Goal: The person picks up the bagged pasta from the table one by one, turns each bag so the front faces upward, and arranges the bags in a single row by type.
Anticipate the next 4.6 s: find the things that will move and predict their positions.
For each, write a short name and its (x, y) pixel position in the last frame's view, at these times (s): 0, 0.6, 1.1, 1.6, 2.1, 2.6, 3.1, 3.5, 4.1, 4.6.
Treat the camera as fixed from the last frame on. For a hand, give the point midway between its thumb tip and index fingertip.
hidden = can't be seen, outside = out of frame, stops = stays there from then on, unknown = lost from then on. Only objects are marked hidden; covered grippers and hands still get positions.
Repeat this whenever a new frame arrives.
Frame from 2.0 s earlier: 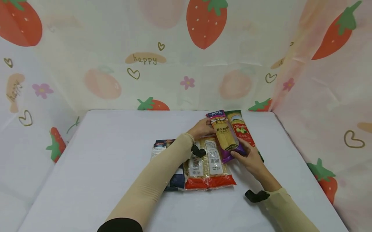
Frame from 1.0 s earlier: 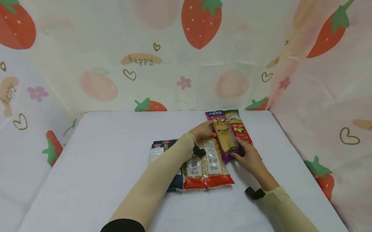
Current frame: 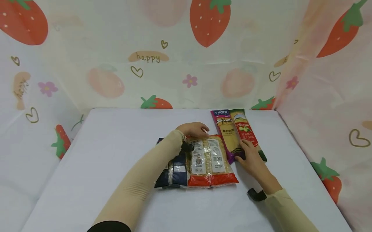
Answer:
red bag of short pasta: (210, 161) (210, 161) (207, 160) (207, 160) (207, 160) (208, 158) (208, 154) (209, 149) (214, 148) (212, 149)
left hand: (206, 132) (196, 137) (196, 139) (196, 139) (196, 140) (197, 138) (196, 133) (195, 127) stops
right hand: (231, 146) (216, 155) (204, 168) (203, 167) (205, 164) (207, 161) (210, 158) (213, 153) (220, 149) (222, 149)

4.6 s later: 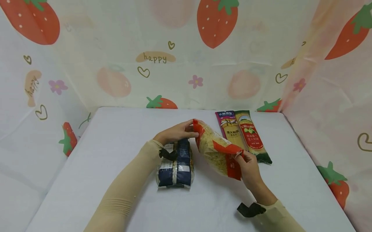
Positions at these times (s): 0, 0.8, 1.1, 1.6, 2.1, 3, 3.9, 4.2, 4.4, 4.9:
red bag of short pasta: (217, 150) (215, 147) (215, 147) (215, 147) (220, 144) (217, 134) (210, 130) (206, 131) (200, 130) (188, 128)
left hand: (199, 128) (200, 124) (201, 123) (202, 122) (201, 123) (192, 124) (191, 122) (185, 119) (181, 117) (171, 115)
right hand: (227, 150) (221, 145) (217, 144) (221, 143) (228, 137) (230, 131) (221, 134) (216, 136) (212, 137) (199, 134)

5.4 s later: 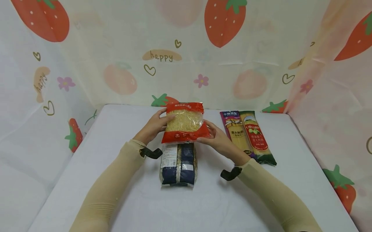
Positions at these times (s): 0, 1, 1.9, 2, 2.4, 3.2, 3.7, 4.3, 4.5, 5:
navy blue and clear pasta bag: (178, 162) (178, 162) (178, 162) (178, 162) (178, 162) (179, 161) (179, 164) (180, 170) (180, 172) (181, 164)
left hand: (170, 112) (168, 112) (165, 122) (165, 125) (164, 133) (167, 142) (166, 145) (165, 150) (165, 152) (165, 144)
right hand: (196, 127) (190, 124) (190, 128) (190, 130) (188, 144) (184, 162) (184, 163) unknown

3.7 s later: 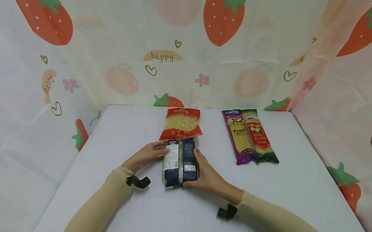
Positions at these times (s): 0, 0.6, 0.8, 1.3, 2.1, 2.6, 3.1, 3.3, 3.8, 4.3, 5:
navy blue and clear pasta bag: (180, 162) (181, 168) (181, 170) (182, 162) (184, 149) (183, 149) (184, 147) (183, 145) (183, 143) (186, 147) (189, 144)
left hand: (168, 144) (167, 149) (167, 150) (167, 142) (167, 129) (169, 127) (170, 126) (170, 125) (167, 123) (173, 124) (170, 126)

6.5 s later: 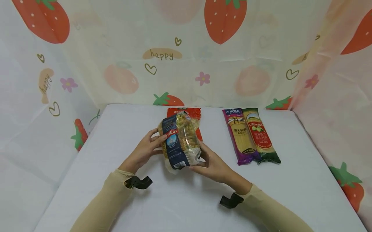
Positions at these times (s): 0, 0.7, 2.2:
navy blue and clear pasta bag: (180, 140) (166, 136) (149, 121)
left hand: (162, 129) (152, 124) (141, 110)
right hand: (188, 149) (177, 142) (157, 126)

